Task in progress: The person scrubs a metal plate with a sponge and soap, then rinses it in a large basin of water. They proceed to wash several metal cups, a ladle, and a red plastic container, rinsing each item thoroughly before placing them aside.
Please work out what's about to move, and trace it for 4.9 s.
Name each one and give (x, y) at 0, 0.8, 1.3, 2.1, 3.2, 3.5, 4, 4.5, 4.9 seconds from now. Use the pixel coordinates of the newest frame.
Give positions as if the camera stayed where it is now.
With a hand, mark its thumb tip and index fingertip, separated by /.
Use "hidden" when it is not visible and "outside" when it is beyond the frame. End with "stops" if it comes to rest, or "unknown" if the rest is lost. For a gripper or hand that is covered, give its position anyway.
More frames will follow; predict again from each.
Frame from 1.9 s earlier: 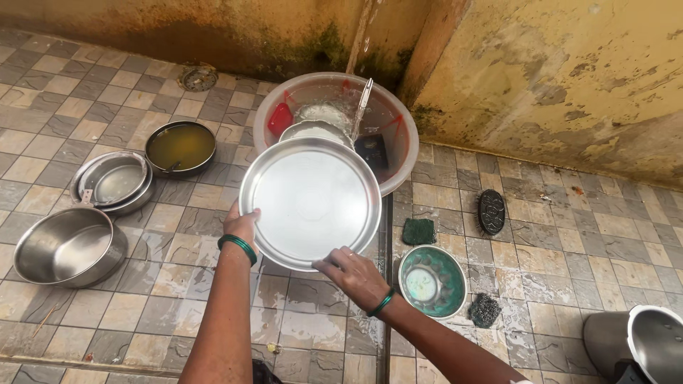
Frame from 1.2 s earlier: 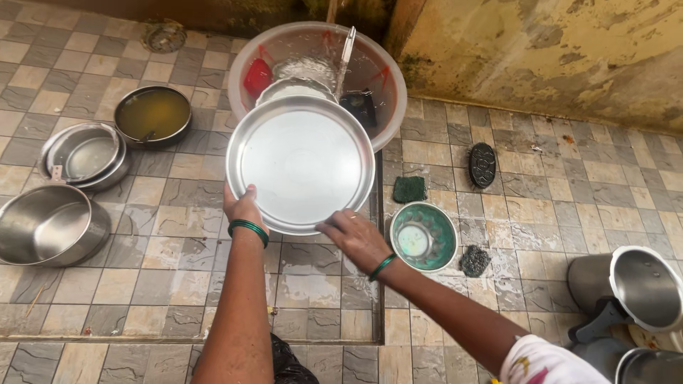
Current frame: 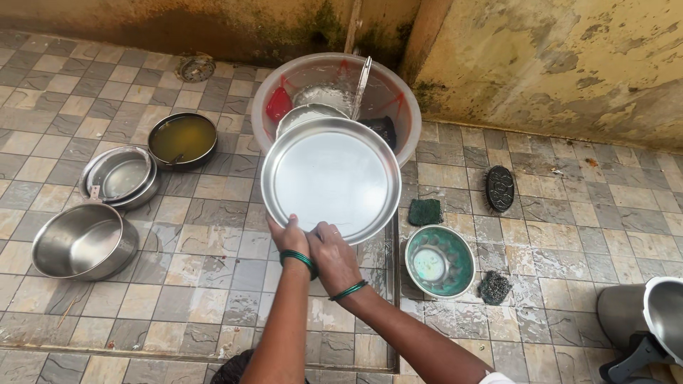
round steel plate: (331, 181) (319, 192) (314, 192) (318, 194) (327, 203) (354, 267) (351, 302) (361, 219) (373, 315)
left hand: (291, 210)/(267, 199) (271, 206)/(258, 196) (264, 208)/(251, 196) (261, 196)/(257, 189) (256, 197)/(264, 194) (293, 223)/(297, 224) (312, 230)/(310, 236) (286, 190)/(292, 193) (344, 239)/(344, 245)
right hand: (318, 249)/(311, 235) (357, 245)/(353, 234) (329, 253)/(331, 243) (271, 211)/(264, 180) (327, 271)/(308, 248) (312, 268)/(314, 231) (318, 310)/(301, 279) (316, 232)/(312, 197) (340, 311)/(333, 271)

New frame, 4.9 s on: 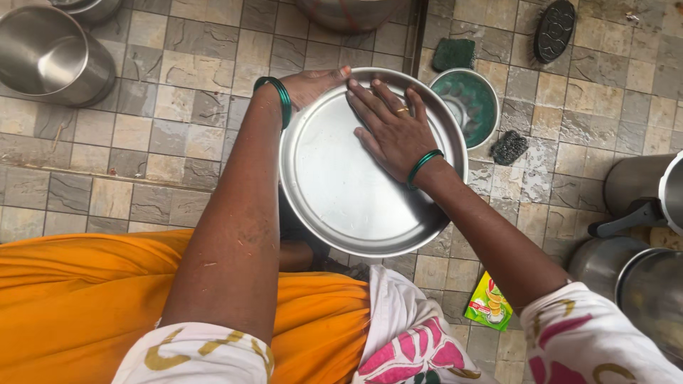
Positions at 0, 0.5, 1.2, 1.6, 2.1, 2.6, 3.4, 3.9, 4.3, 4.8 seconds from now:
round steel plate: (372, 162) (375, 139) (342, 8) (355, 7) outside outside outside outside outside (349, 8)
left hand: (349, 67)/(349, 82) (332, 39)/(335, 56) outside outside outside outside outside outside outside (263, 4)/(263, 2)
right hand: (338, 152)/(333, 107) (329, 129)/(319, 89) outside (281, 45)/(267, 6) outside outside outside (330, 87)/(295, 48) (295, 72)/(257, 31) (307, 78)/(264, 33)

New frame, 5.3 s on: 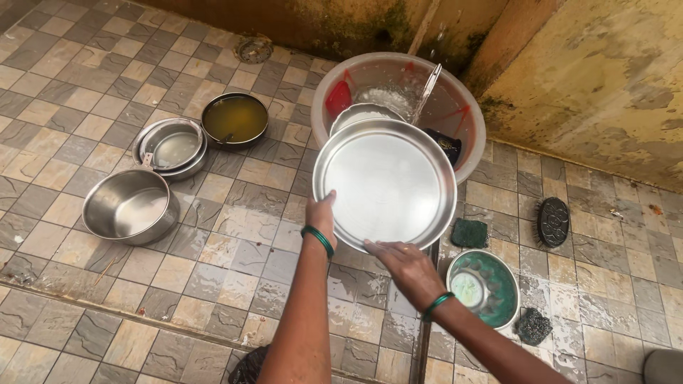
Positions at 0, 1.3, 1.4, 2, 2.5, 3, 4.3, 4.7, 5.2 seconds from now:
round steel plate: (384, 187) (398, 191) (394, 190) (397, 190) (394, 182) (390, 195) (399, 187) (383, 183) (391, 188)
left hand: (335, 193)/(326, 186) (344, 195)/(331, 182) (343, 196)/(330, 182) (342, 200)/(330, 189) (338, 194)/(326, 186) (340, 196)/(331, 185) (357, 192)/(356, 190) (330, 198)/(315, 181) (339, 201)/(319, 181)
right hand: (393, 255)/(364, 240) (372, 257)/(353, 234) (363, 258)/(348, 234) (372, 257)/(359, 241) (373, 253)/(358, 235) (430, 266)/(403, 255) (382, 250)/(374, 239) (438, 239)/(414, 233) (375, 262)/(369, 244)

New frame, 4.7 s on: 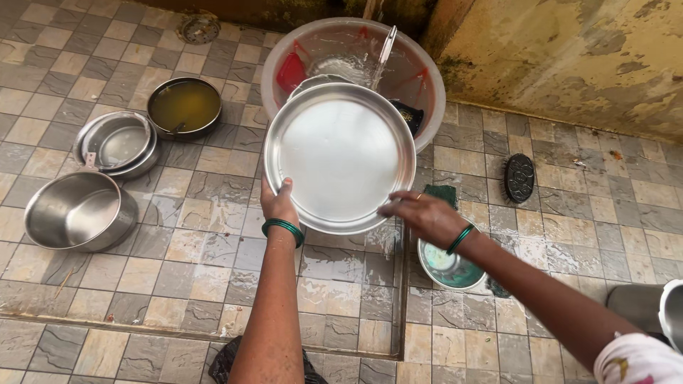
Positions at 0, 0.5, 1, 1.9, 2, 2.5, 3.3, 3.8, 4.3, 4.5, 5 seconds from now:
round steel plate: (339, 158) (347, 162) (349, 170) (347, 162) (348, 158) (357, 151) (336, 172) (330, 178) (342, 199) (333, 200) (346, 194)
left hand: (287, 179)/(269, 164) (296, 181)/(273, 163) (289, 172)/(270, 157) (275, 155)/(274, 147) (278, 151)/(271, 139) (327, 88)/(334, 135) (201, 97)/(246, 142) (205, 97)/(250, 149) (313, 102)/(309, 148) (279, 110)/(290, 167) (259, 110)/(272, 163)
right hand: (396, 208)/(372, 204) (334, 238)/(328, 220) (305, 152)/(319, 118) (291, 194)/(287, 163) (320, 219)/(306, 191) (381, 123)/(398, 121) (420, 120)/(428, 124) (395, 140)/(402, 154) (381, 130)/(387, 164) (375, 168)/(386, 182) (399, 163)/(400, 174)

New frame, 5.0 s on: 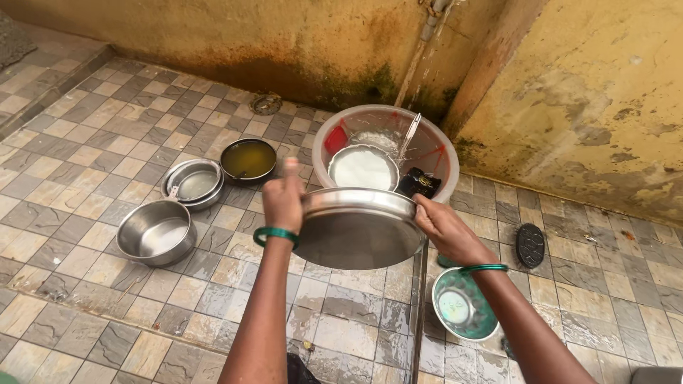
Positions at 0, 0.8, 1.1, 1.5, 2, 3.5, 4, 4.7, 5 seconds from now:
round steel plate: (356, 227) (347, 223) (354, 233) (361, 225) (335, 172) (352, 157) (360, 148) (358, 132) (339, 161)
left hand: (300, 161)/(303, 201) (283, 158)/(291, 198) (330, 169)/(324, 203) (366, 174)/(354, 204) (313, 138)/(330, 142) (365, 172)/(365, 170) (368, 169)/(370, 164) (362, 180)/(356, 185) (355, 159)/(353, 143)
right hand: (398, 205)/(399, 214) (399, 197)/(399, 217) (365, 206)/(376, 215) (378, 182)/(386, 191) (335, 189)/(348, 155) (335, 103)/(360, 119) (344, 106)/(359, 111) (355, 50)/(348, 75) (317, 125)/(336, 106)

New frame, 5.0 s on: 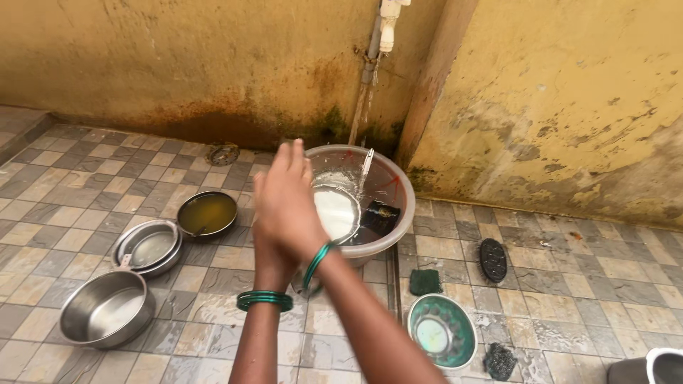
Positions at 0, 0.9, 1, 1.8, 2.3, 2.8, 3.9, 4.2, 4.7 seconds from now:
round steel plate: (293, 219) (274, 199) (266, 187) (272, 180) (350, 196) (324, 214) (354, 224) (332, 206) (344, 217)
left hand: (309, 215)/(306, 199) (295, 212)/(295, 220) (268, 194)/(274, 198) (271, 184)/(267, 176) (352, 221)/(364, 201) (284, 213)/(279, 193) (305, 221)/(304, 227) (285, 209)/(297, 215) (299, 220)/(291, 217)
right hand: (272, 182)/(289, 161) (237, 124)/(269, 129) (217, 188)/(264, 149) (301, 125)/(309, 124) (394, 170)/(386, 166) (344, 226)/(333, 221) (328, 194)/(342, 182) (291, 233)/(293, 220) (338, 201)/(346, 184)

